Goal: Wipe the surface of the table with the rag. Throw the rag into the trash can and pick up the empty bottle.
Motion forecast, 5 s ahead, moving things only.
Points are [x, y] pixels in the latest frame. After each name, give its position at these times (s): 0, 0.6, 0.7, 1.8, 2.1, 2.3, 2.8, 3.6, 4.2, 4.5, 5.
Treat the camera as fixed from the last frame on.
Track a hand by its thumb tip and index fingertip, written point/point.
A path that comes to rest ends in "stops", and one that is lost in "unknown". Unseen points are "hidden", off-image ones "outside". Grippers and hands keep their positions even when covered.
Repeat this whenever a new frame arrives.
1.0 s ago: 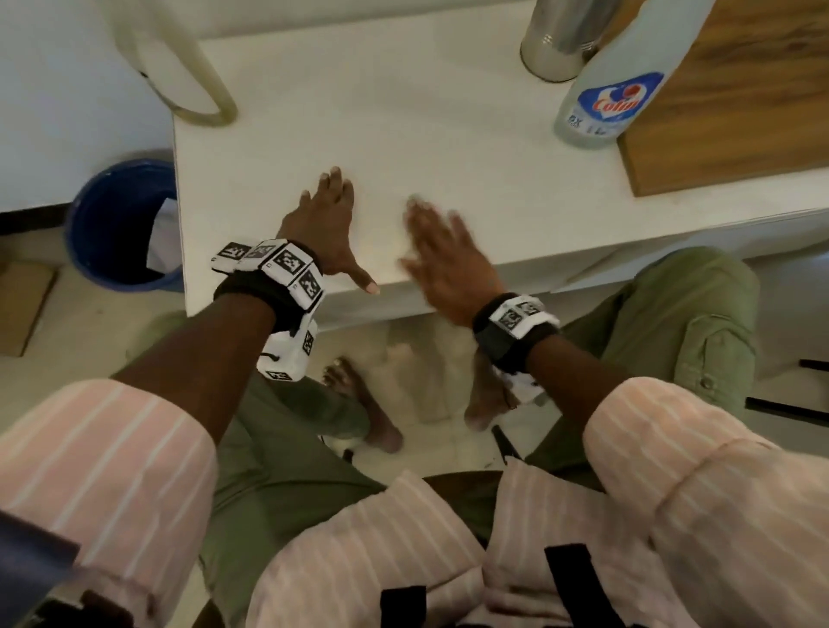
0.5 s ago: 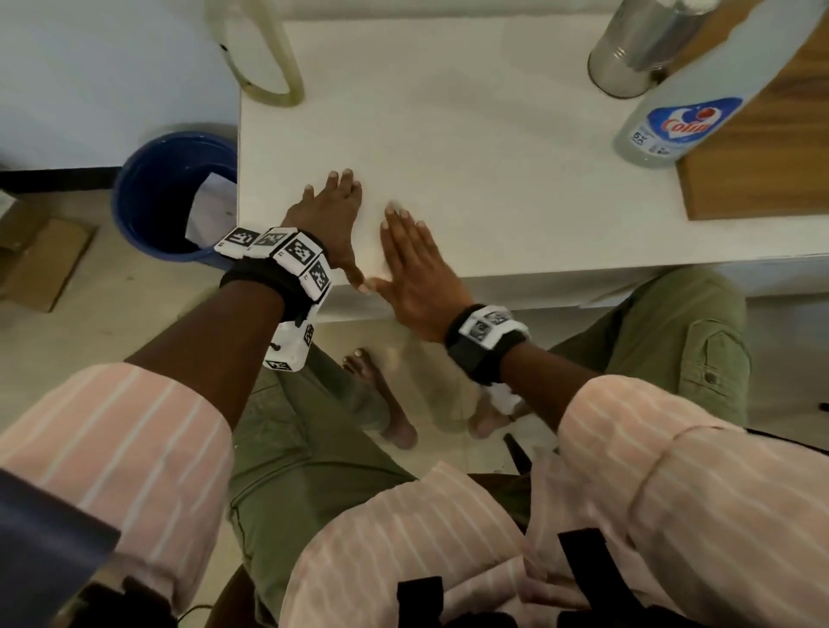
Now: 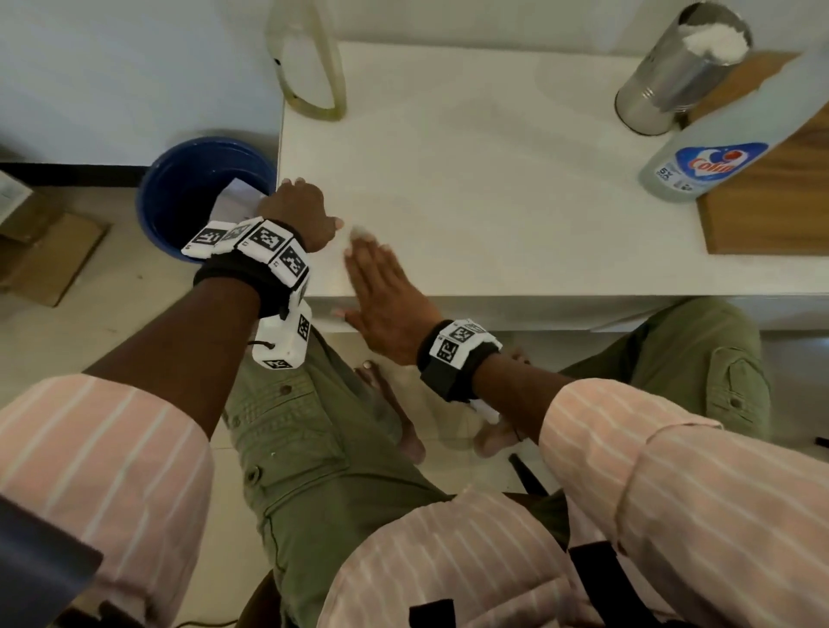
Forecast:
small white rag: [361, 236] hidden hidden hidden hidden hidden [384, 55] [562, 111] [292, 189] [288, 188] [281, 186]
left hand: [341, 217]/[309, 194] [284, 209]/[277, 210] [285, 203]/[278, 210] [350, 159]/[301, 134] [401, 213]/[355, 129] [400, 215]/[358, 139] [402, 215]/[357, 135] [400, 209]/[357, 157] [277, 213]/[275, 226] [287, 239]/[282, 245] [256, 227]/[255, 236]
right hand: [343, 309]/[357, 253] [274, 284]/[284, 240] [286, 314]/[281, 274] [368, 180]/[383, 138] [392, 106]/[419, 84] [383, 93]/[392, 72] [378, 97]/[383, 61] [492, 122]/[544, 112] [290, 257]/[280, 207] [359, 309]/[313, 283] [275, 179]/[265, 174]

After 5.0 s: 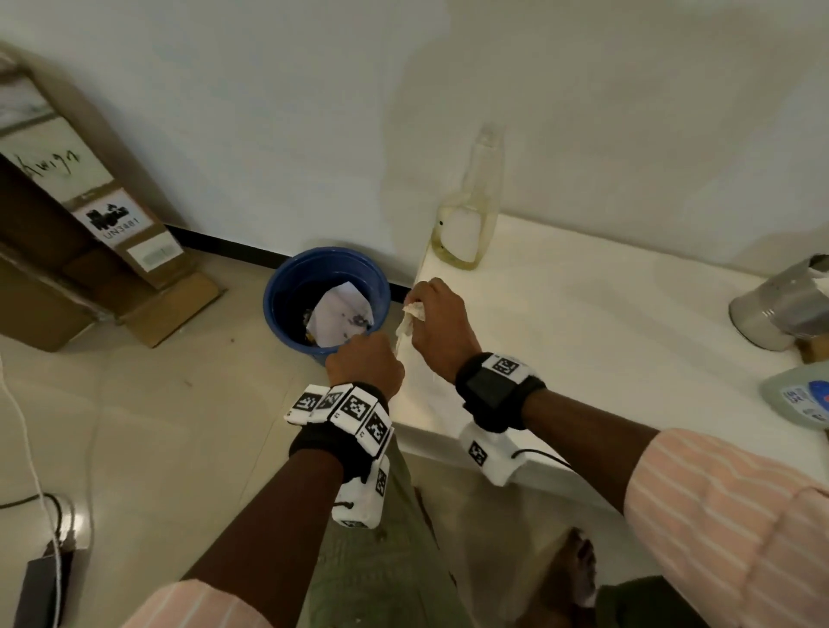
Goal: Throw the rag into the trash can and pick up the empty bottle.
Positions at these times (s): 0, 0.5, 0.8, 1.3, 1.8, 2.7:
small white rag: [411, 316] [358, 284] [355, 311] [355, 311] hidden hidden
empty clear plastic bottle: [469, 207] [469, 207] [469, 207] [471, 201] [374, 233] hidden
left hand: [387, 352]/[381, 358] [356, 343]/[349, 340] [390, 315]/[367, 323] [435, 305]/[402, 309] [359, 295]/[366, 300] [415, 334]/[390, 326]
right hand: [419, 317]/[411, 310] [362, 266]/[354, 246] [405, 235]/[409, 230] [458, 168]/[506, 155] [358, 199]/[384, 172] [378, 288]/[387, 288]

